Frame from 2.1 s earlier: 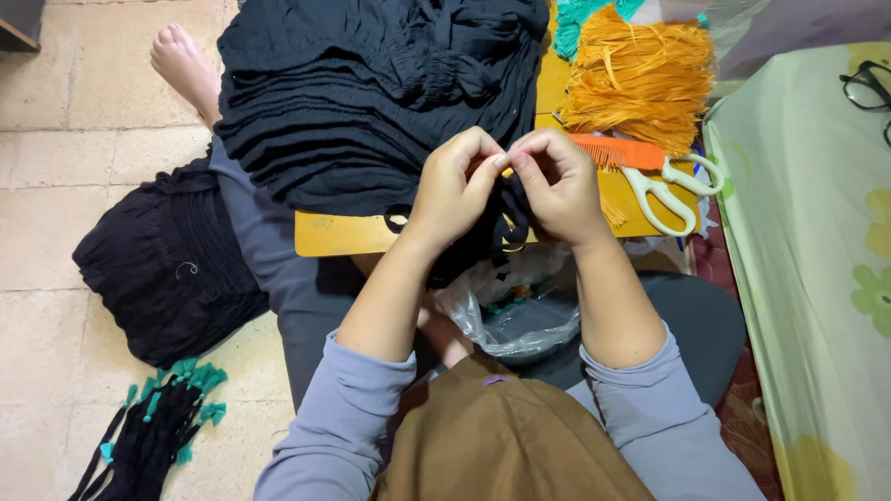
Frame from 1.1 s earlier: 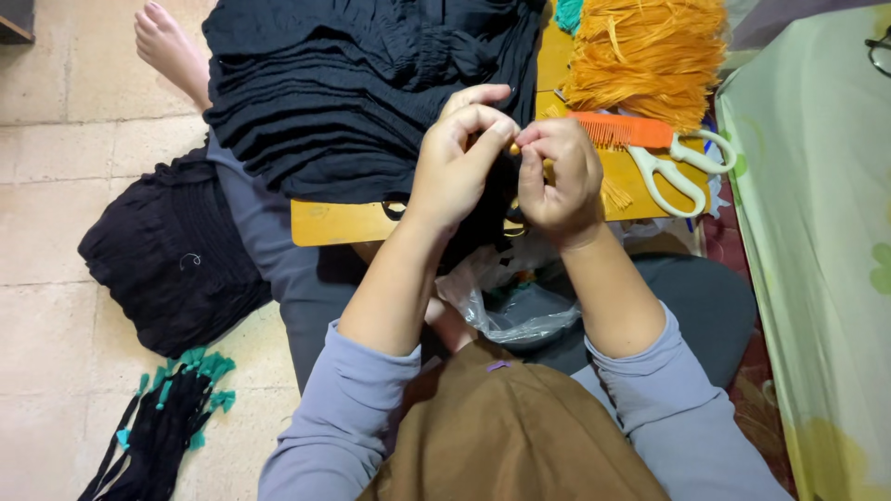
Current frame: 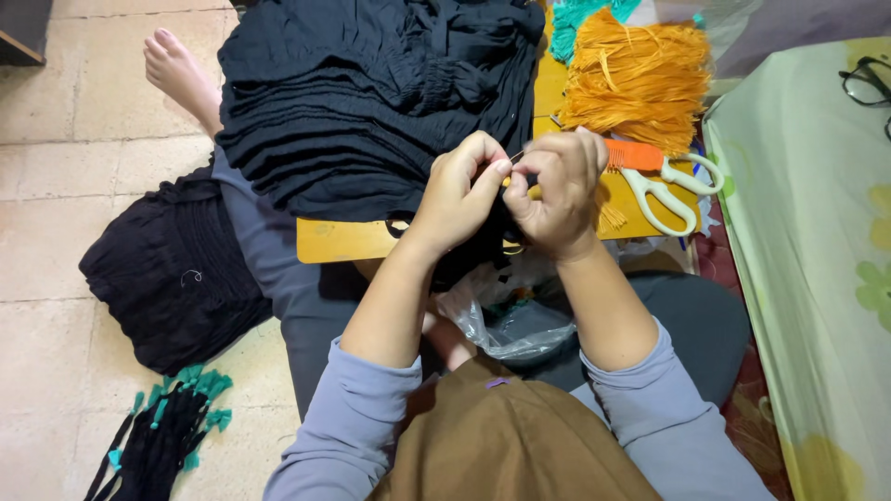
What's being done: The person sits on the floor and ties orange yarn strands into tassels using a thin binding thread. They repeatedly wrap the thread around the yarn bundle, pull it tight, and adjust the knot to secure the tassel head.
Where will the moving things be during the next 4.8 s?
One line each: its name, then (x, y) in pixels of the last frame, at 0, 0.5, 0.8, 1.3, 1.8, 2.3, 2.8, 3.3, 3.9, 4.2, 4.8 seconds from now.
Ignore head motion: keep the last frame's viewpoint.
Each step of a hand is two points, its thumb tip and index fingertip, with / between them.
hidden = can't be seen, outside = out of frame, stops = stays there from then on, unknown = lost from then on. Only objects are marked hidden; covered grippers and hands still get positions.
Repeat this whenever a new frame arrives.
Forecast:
orange yarn tassel: (507, 181) (515, 178) (510, 177) (508, 173) (506, 167) (496, 154) (500, 152) (516, 146) (511, 94) (519, 101) (519, 101)
small bundle of orange yarn strands: (611, 214) (611, 214) (611, 214) (611, 214) (611, 214) (611, 214) hidden hidden hidden (575, 170) (527, 118)
left hand: (504, 158)/(504, 166) (507, 165)/(505, 170) (502, 161)/(508, 167) (502, 159)/(504, 167) (487, 146)/(494, 162) (515, 173)/(488, 137) (510, 172)/(478, 130) (516, 182)/(484, 134) (496, 159)/(495, 138) (510, 170)/(505, 157) (539, 137)/(555, 133)
right hand: (501, 165)/(515, 167) (513, 163)/(518, 170) (508, 158)/(511, 161) (539, 145)/(532, 148) (525, 153)/(528, 168) (531, 142)/(531, 150) (581, 124)/(582, 131) (525, 140)/(518, 146) (595, 106)/(599, 93) (580, 185)/(594, 183) (550, 128)/(548, 128)

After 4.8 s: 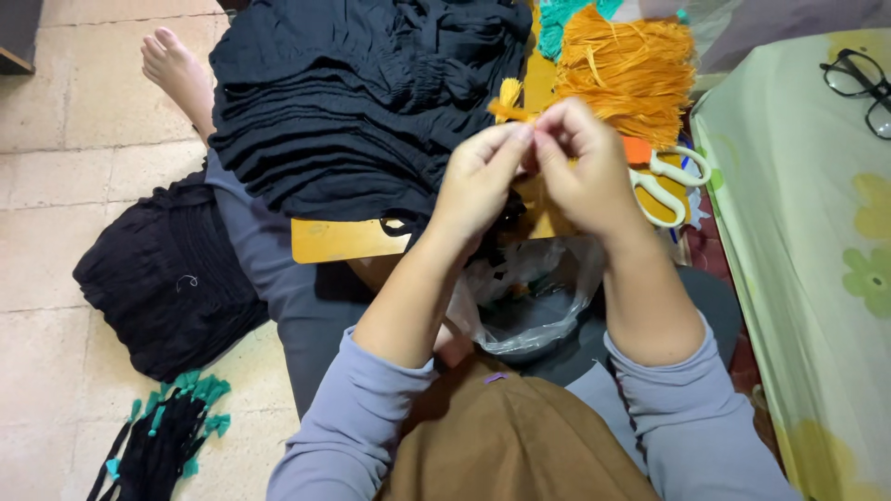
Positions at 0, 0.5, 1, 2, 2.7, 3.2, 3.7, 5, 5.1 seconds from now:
small bundle of orange yarn strands: (515, 116) (491, 142) (501, 128) (491, 135) (484, 132) (491, 140) (495, 147) (474, 136) (474, 136)
left hand: (528, 134)/(543, 130) (479, 113)/(496, 119) (505, 146)/(515, 154) (495, 142)/(504, 140) (485, 141)/(496, 141) (502, 154)/(502, 158) (506, 157)/(504, 158) (481, 144)/(490, 146) (481, 143)/(490, 145)
right hand: (538, 125)/(536, 125) (517, 128)/(518, 135) (534, 121)/(526, 119) (537, 124)/(529, 130) (500, 151)/(501, 155) (548, 119)/(542, 123) (509, 151)/(510, 147) (531, 150)/(523, 130) (515, 163)/(506, 132)

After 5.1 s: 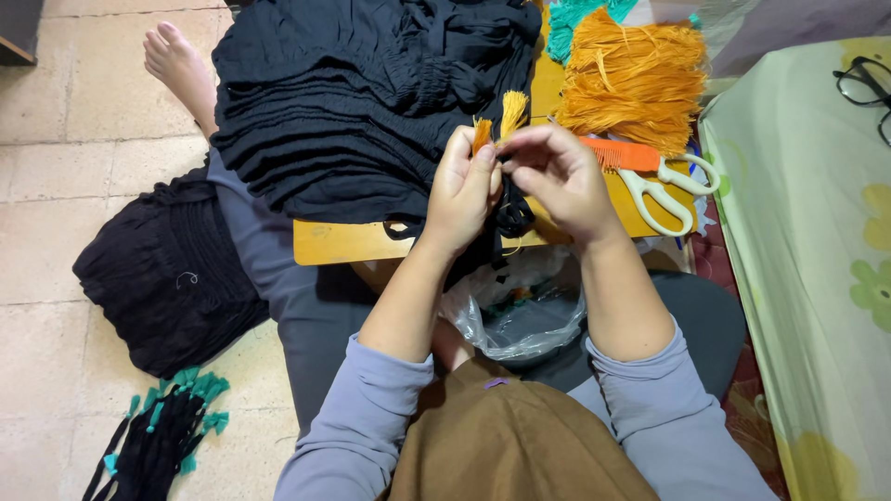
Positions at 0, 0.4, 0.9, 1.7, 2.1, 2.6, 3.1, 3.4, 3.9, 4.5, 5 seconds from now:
thin orange binding thread: hidden (512, 151) (564, 156) hidden hidden hidden hidden hidden hidden hidden hidden
right hand: (523, 168)/(514, 136) (518, 144)/(521, 144) (637, 144)/(638, 140) (536, 138)/(525, 131) (504, 155)/(504, 146) (516, 151)/(517, 155) (516, 152)/(516, 156) (515, 151)/(516, 155) (516, 156)/(515, 158) (507, 174)/(497, 151) (493, 158)/(493, 162)

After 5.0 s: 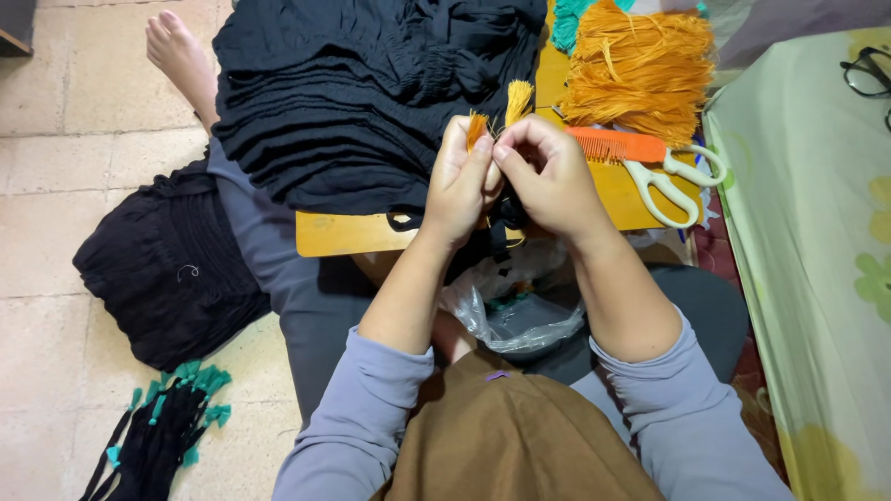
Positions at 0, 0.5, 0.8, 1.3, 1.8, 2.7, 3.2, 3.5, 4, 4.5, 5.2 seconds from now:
small bundle of orange yarn strands: (476, 134) (477, 134) (476, 133) (477, 134) (476, 134) (505, 179) (530, 179) (531, 167) (533, 158) (522, 156) (530, 141)
thin orange binding thread: hidden hidden (496, 141) (516, 148) (562, 200) stops
left hand: (485, 139)/(491, 138) (487, 138)/(493, 138) (487, 138)/(492, 137) (489, 137)/(493, 136) (486, 138)/(490, 139) (440, 107)/(541, 122) (502, 200)/(543, 187) (513, 192)/(549, 182) (519, 178)/(538, 187) (518, 170)/(524, 195) (505, 159)/(523, 180)
right hand: (496, 149)/(496, 153) (521, 134)/(514, 137) (512, 141)/(500, 126) (544, 116)/(550, 122) (668, 155)/(668, 153) (512, 154)/(474, 109) (534, 94)/(519, 85) (528, 93)/(520, 94) (529, 97)/(523, 91) (509, 154)/(495, 120) (571, 105)/(545, 93)

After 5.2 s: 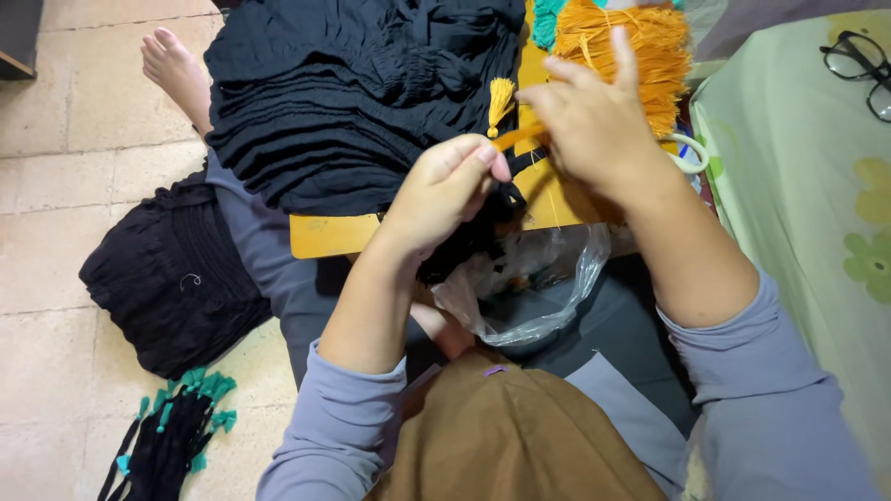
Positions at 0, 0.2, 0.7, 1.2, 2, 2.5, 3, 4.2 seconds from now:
small bundle of orange yarn strands: (514, 138) (496, 139) (499, 139) (493, 154) (489, 147) (501, 154) (503, 147) (533, 118)
left hand: (489, 156)/(507, 175) (478, 145)/(496, 166) (492, 152)/(504, 175) (464, 166)/(477, 151) (491, 154)/(513, 170) (495, 163)/(496, 174) (501, 156)/(506, 175) (490, 166)/(484, 153)
right hand: (552, 101)/(527, 91) (557, 111)/(532, 81) (497, 129)/(488, 117) (503, 136)/(495, 120) (478, 141)/(478, 125) (525, 151)/(506, 141) (514, 144)/(509, 139) (571, 107)/(566, 108)

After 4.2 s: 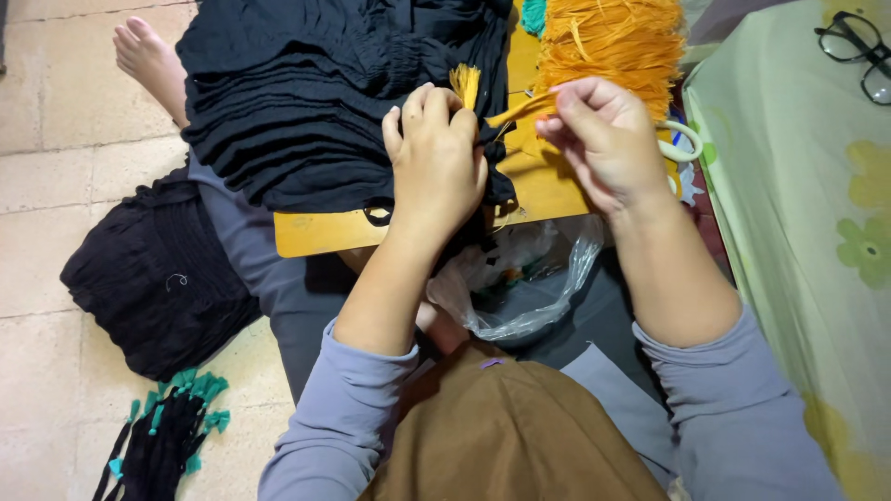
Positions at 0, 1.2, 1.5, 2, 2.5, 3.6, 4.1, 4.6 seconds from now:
orange yarn tassel: (466, 86) (483, 117) stops
small bundle of orange yarn strands: (522, 107) (533, 114) (541, 137) (549, 134) (517, 125) (506, 126) (504, 133) (503, 135)
black fabric drawstring: (496, 131) (463, 109) (474, 108) (514, 161) (498, 128) (489, 131) (495, 146) (502, 146)
left hand: (479, 158)/(473, 145) (450, 99)/(461, 113) (466, 116)/(479, 131) (504, 170)/(507, 167) (488, 128)/(500, 130) (505, 139)/(499, 126) (501, 147)/(497, 142) (510, 147)/(499, 151)
right hand: (561, 95)/(556, 97) (563, 94)/(558, 87) (557, 122)/(554, 119) (572, 122)/(566, 118) (538, 107)/(534, 101) (501, 113)/(498, 114) (514, 126)/(507, 126) (530, 102)/(502, 136)

